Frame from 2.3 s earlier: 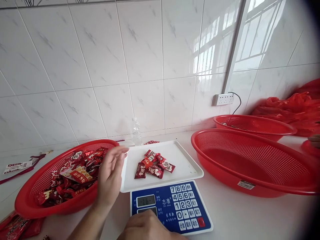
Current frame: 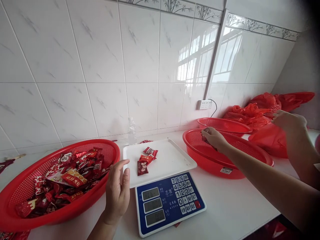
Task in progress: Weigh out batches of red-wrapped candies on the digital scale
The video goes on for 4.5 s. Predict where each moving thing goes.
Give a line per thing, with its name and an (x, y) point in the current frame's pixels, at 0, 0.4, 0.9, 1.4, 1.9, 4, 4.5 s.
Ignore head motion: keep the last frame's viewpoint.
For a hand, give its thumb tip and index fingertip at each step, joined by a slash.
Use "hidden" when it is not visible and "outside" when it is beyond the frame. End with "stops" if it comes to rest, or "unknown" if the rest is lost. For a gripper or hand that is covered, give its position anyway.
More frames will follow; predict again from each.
small bunch of red candies: (146, 160) (146, 160) (144, 164) (146, 156) (184, 135) hidden hidden
right hand: (199, 131)/(200, 131) (199, 134)/(200, 132) (142, 169)/(139, 152) (142, 163)/(141, 155) (178, 137)/(178, 134) (91, 188)/(79, 181) (122, 149)/(123, 145)

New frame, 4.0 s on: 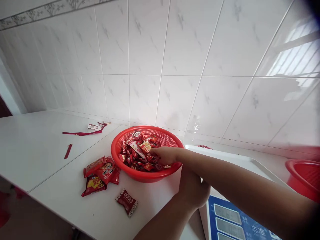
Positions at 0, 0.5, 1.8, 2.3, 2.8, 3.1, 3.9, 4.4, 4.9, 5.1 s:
long maroon candy packet: hidden (197, 149) (234, 188) stops
bright red candy with white label: hidden (202, 136) (238, 176) stops
red candy with round white logo: hidden hidden hidden hidden hidden hidden hidden (161, 157) (167, 136) (190, 134)
dark red candy packet: hidden hidden hidden hidden hidden hidden hidden (162, 159) (170, 140) (194, 139)
right hand: (159, 165)/(149, 155) (199, 145)/(199, 140) (233, 162)/(229, 158) (168, 146)/(163, 142) (158, 158)/(156, 155) (159, 161)/(158, 158) (158, 152)/(158, 150) (159, 161)/(158, 159) (164, 140)/(162, 136) (187, 138)/(184, 132)

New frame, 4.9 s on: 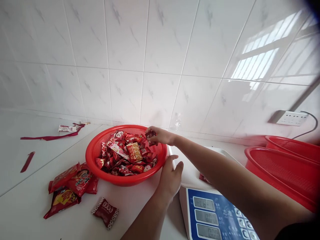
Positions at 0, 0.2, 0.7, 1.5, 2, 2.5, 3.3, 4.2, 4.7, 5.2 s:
red candy with round white logo: (150, 135) (171, 132) (199, 156) stops
dark red candy packet: (152, 139) (174, 137) (233, 174) stops
left hand: (180, 162)/(179, 156) (182, 161)/(178, 154) (183, 161)/(181, 155) (185, 160)/(183, 156) (188, 164)/(187, 161) (201, 171)/(200, 165) unknown
right hand: (146, 139)/(144, 136) (169, 136)/(166, 130) (211, 157)/(203, 144) (259, 187)/(243, 173) (284, 218)/(264, 201) (222, 173)/(208, 161) unknown

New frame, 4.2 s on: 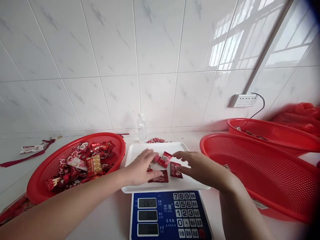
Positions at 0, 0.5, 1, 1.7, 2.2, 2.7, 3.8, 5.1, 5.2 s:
red and white flower-patterned candy: hidden hidden hidden hidden (100, 150) (103, 145) (155, 160) (156, 169) (155, 169)
left hand: (161, 171)/(160, 156) (164, 168)/(162, 151) (108, 164)/(107, 163) unknown
right hand: (177, 164)/(171, 158) (175, 166)/(168, 161) (174, 163)/(168, 152) (173, 165)/(167, 155) (172, 166)/(167, 154) (170, 165)/(164, 154) (170, 164)/(166, 165) (161, 176)/(163, 191) (161, 175)/(163, 188)

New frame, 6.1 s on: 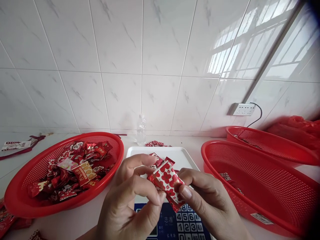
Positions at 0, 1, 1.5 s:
red and white flower-patterned candy: (167, 181) (172, 182) (173, 198)
left hand: (159, 191)/(159, 208) (161, 189)/(158, 169) (170, 188)/(174, 198)

